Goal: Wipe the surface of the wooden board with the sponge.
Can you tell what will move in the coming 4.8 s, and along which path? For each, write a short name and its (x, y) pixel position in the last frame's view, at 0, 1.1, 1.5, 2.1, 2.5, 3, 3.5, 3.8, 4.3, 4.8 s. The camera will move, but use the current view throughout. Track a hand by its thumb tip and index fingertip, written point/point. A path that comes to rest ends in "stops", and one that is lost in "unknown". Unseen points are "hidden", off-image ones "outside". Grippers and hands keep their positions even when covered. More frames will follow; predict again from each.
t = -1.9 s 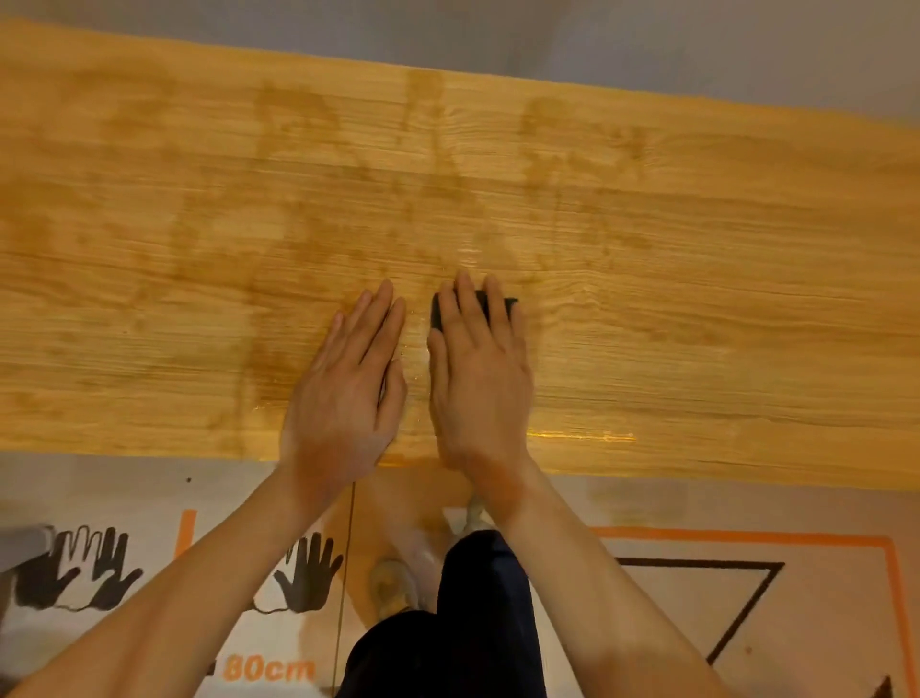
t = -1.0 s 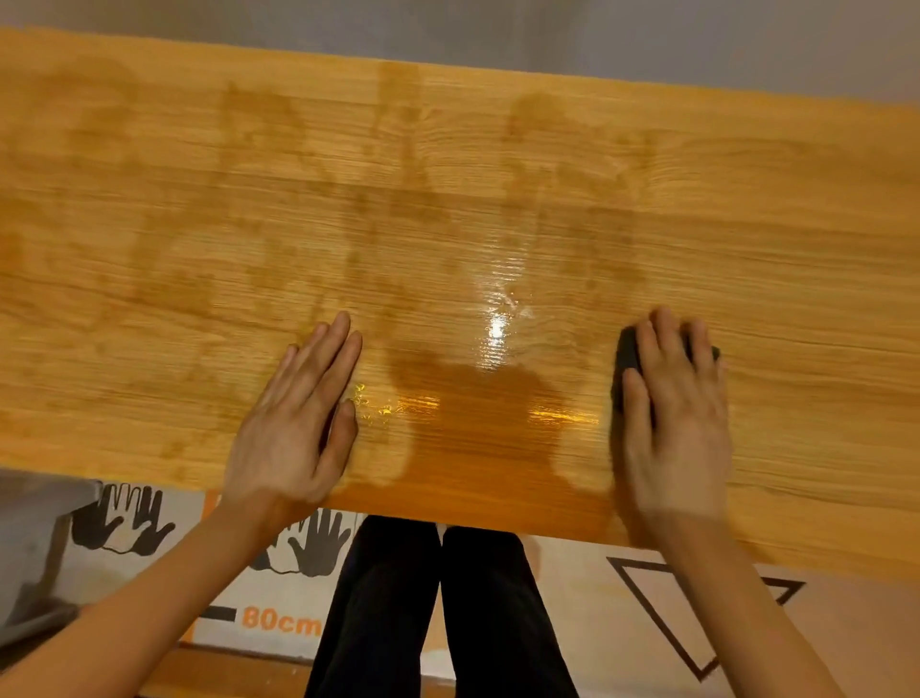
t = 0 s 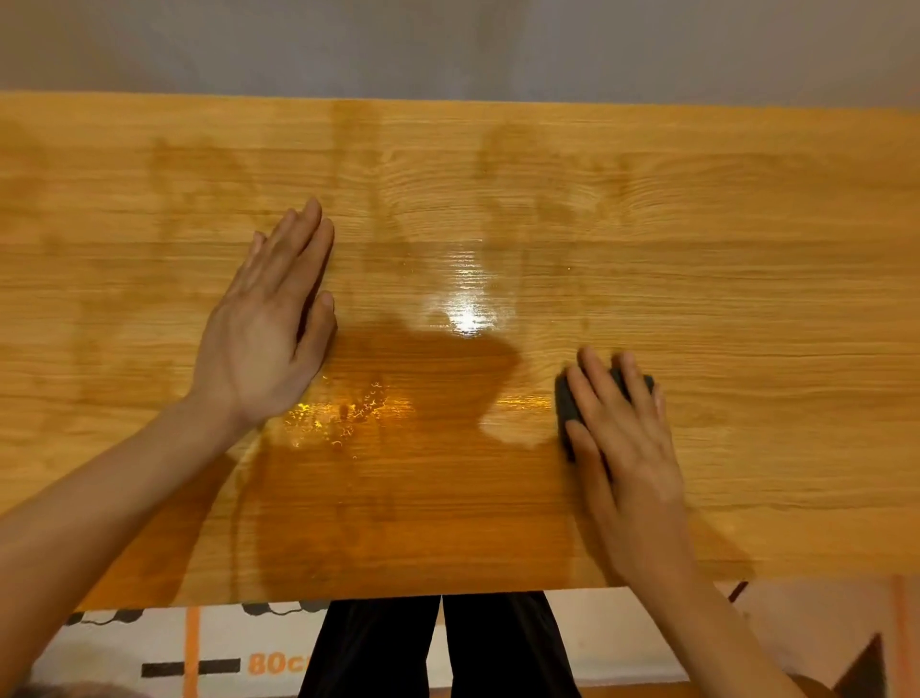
dark gray sponge: (607, 406) (481, 264) (438, 308) (514, 216) (624, 230) (603, 172) (553, 128) (547, 115) (563, 96) (548, 91)
right hand: (579, 420)/(575, 363) (444, 273)/(446, 230) (399, 322)/(402, 276) (478, 218)/(499, 173) (606, 221)/(621, 187) (584, 183)/(588, 143) (529, 154)/(528, 116) (520, 130)/(515, 92) (547, 71)/(541, 92) (545, 63)/(547, 112)

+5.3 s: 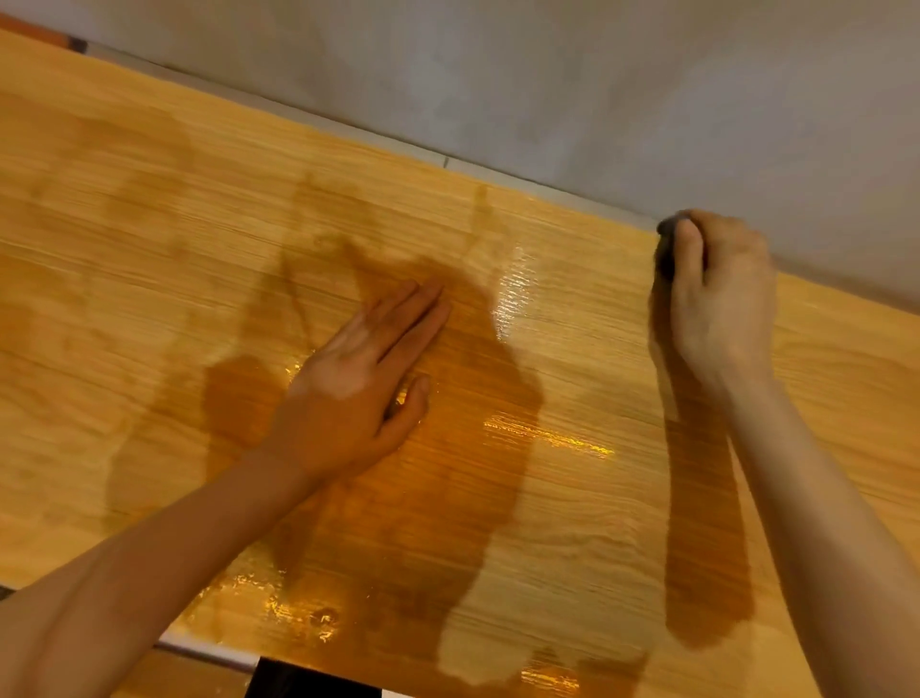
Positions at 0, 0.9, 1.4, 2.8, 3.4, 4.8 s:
dark gray sponge: (693, 245) (470, 163) (455, 169) (417, 165) (320, 241) (502, 427)
left hand: (428, 370)/(437, 299) (244, 311)/(232, 232) (210, 305)/(191, 230) (210, 302)/(195, 228) (214, 306)/(195, 230) (204, 297)/(186, 225)
right hand: (691, 218)/(662, 236) (444, 143)/(460, 153) (433, 148)/(435, 170) (383, 169)/(413, 126) (289, 254)/(308, 198) (474, 434)/(509, 379)

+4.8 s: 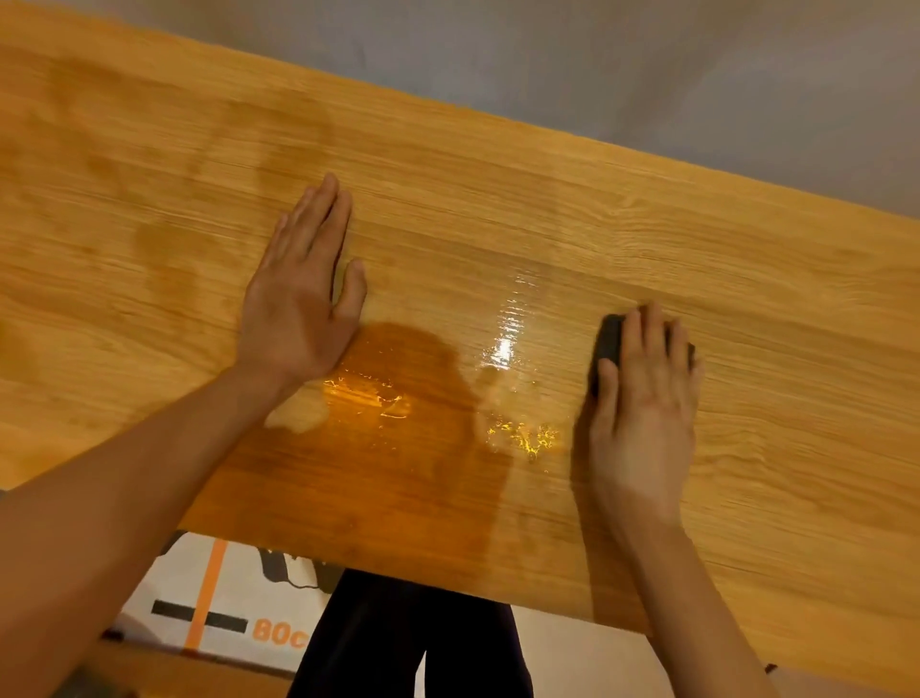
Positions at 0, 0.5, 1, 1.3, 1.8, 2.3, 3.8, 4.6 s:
dark gray sponge: (640, 354) (488, 341) (409, 341) (604, 376) (567, 335) (519, 405) (419, 451) (555, 567)
left hand: (351, 255)/(333, 190) (341, 250)/(334, 187) (342, 246)/(335, 184) (344, 248)/(334, 184) (319, 363)/(317, 291) (287, 396)/(284, 329) stops
right hand: (614, 363)/(639, 312) (461, 363)/(472, 305) (378, 353)/(390, 299) (576, 377)/(605, 331) (542, 335)/(560, 285) (492, 406)/(504, 353) (394, 463)/(413, 408) (531, 570)/(561, 516)

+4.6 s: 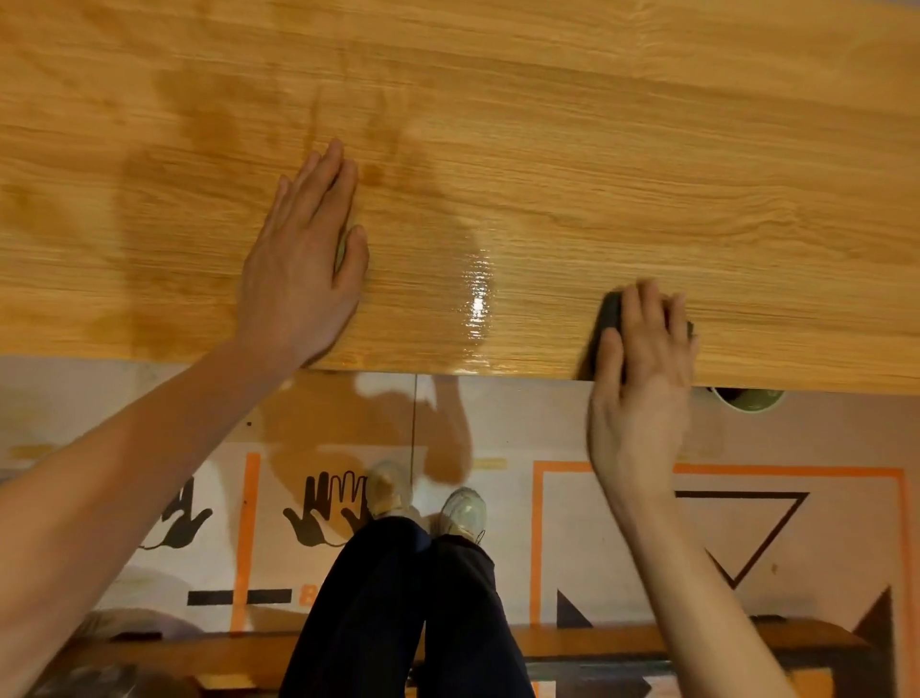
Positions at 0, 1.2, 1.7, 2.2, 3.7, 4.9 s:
dark gray sponge: (641, 328) (622, 365) (556, 360) (474, 357) (319, 336) (255, 209)
left hand: (355, 218)/(340, 151) (297, 265)/(287, 199) (308, 271)/(291, 204) (290, 285)/(281, 214) (104, 277)/(99, 198) (103, 279)/(99, 193)
right hand: (622, 332)/(636, 287) (604, 387)/(597, 341) (547, 383)/(534, 339) (468, 377)/(460, 330) (304, 355)/(296, 297) (217, 201)/(231, 161)

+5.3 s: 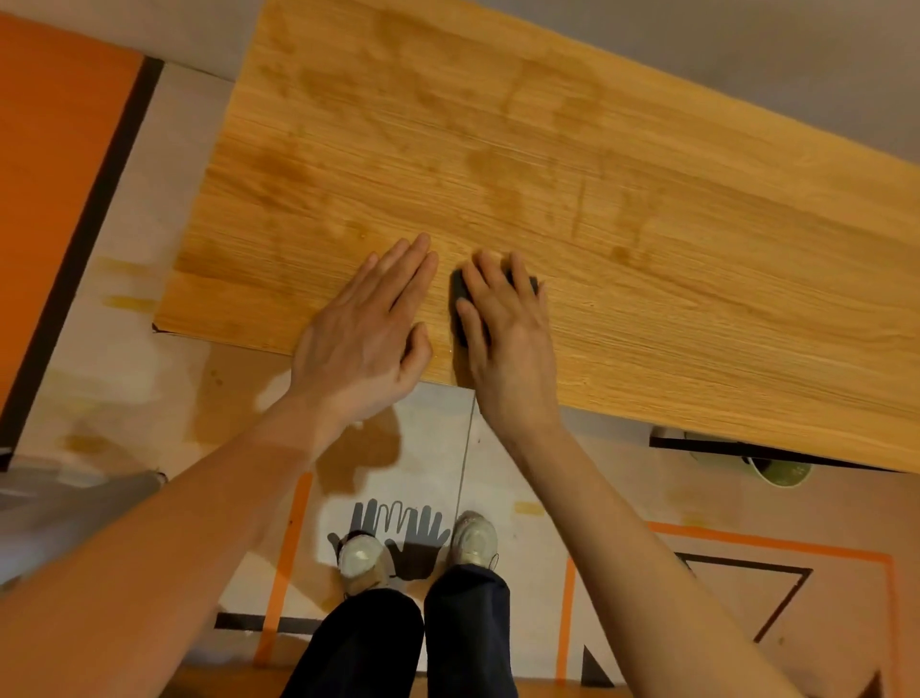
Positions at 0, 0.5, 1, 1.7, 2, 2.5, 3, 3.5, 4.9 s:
dark gray sponge: (493, 302) (518, 265) (610, 268) (657, 207) (624, 302) (581, 276) (533, 234) (512, 181) (712, 176)
left hand: (422, 317)/(427, 246) (418, 321)/(425, 251) (409, 233)/(402, 173) (408, 192)/(401, 136) (409, 190)/(399, 139) (425, 193)/(401, 133) (420, 197)/(403, 136) (422, 194)/(403, 136) (432, 81)/(424, 27)
right hand: (468, 297)/(469, 260) (492, 267)/(502, 237) (585, 272)/(590, 240) (641, 207)/(636, 176) (601, 322)/(591, 281) (559, 288)/(553, 247) (504, 239)/(501, 206) (488, 183)/(489, 153) (703, 170)/(705, 152)

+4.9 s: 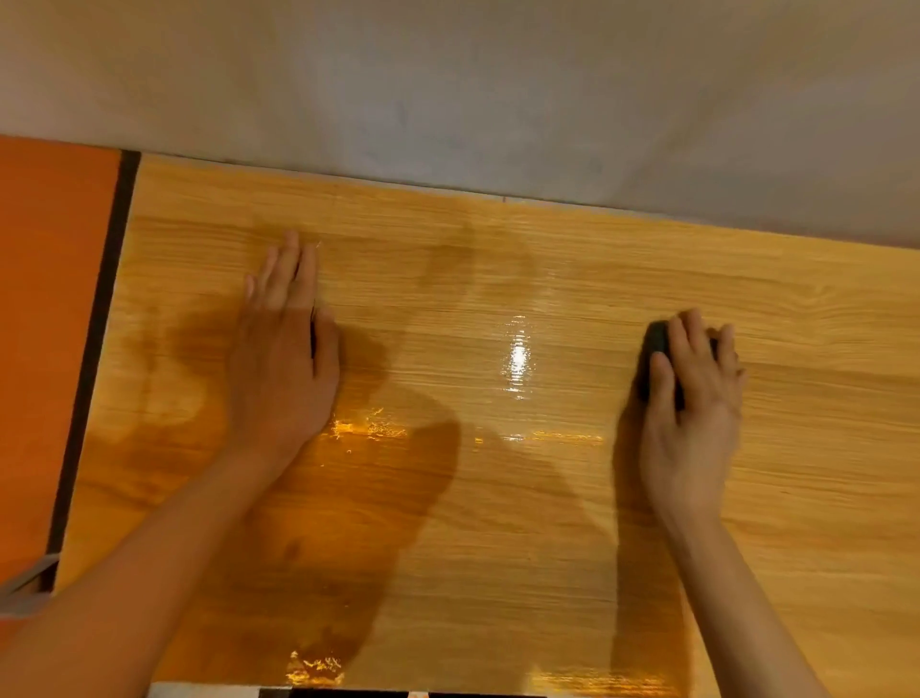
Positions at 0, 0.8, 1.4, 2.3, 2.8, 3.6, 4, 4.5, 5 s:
dark gray sponge: (681, 358) (591, 337) (523, 320) (594, 233) (614, 225) (491, 196) (434, 183) (427, 190) (262, 275)
left hand: (319, 300)/(302, 238) (322, 307)/(302, 243) (321, 305)/(300, 243) (323, 303)/(300, 242) (326, 305)/(302, 242) (314, 307)/(298, 244) (212, 327)/(189, 257) (205, 320)/(187, 256) (203, 321)/(185, 257)
right hand: (668, 358)/(674, 318) (569, 350)/(565, 301) (494, 338)/(483, 296) (572, 244)/(588, 203) (590, 236)/(602, 191) (360, 154)/(380, 197) (419, 161)/(438, 204) (411, 161)/(442, 213) (232, 302)/(239, 252)

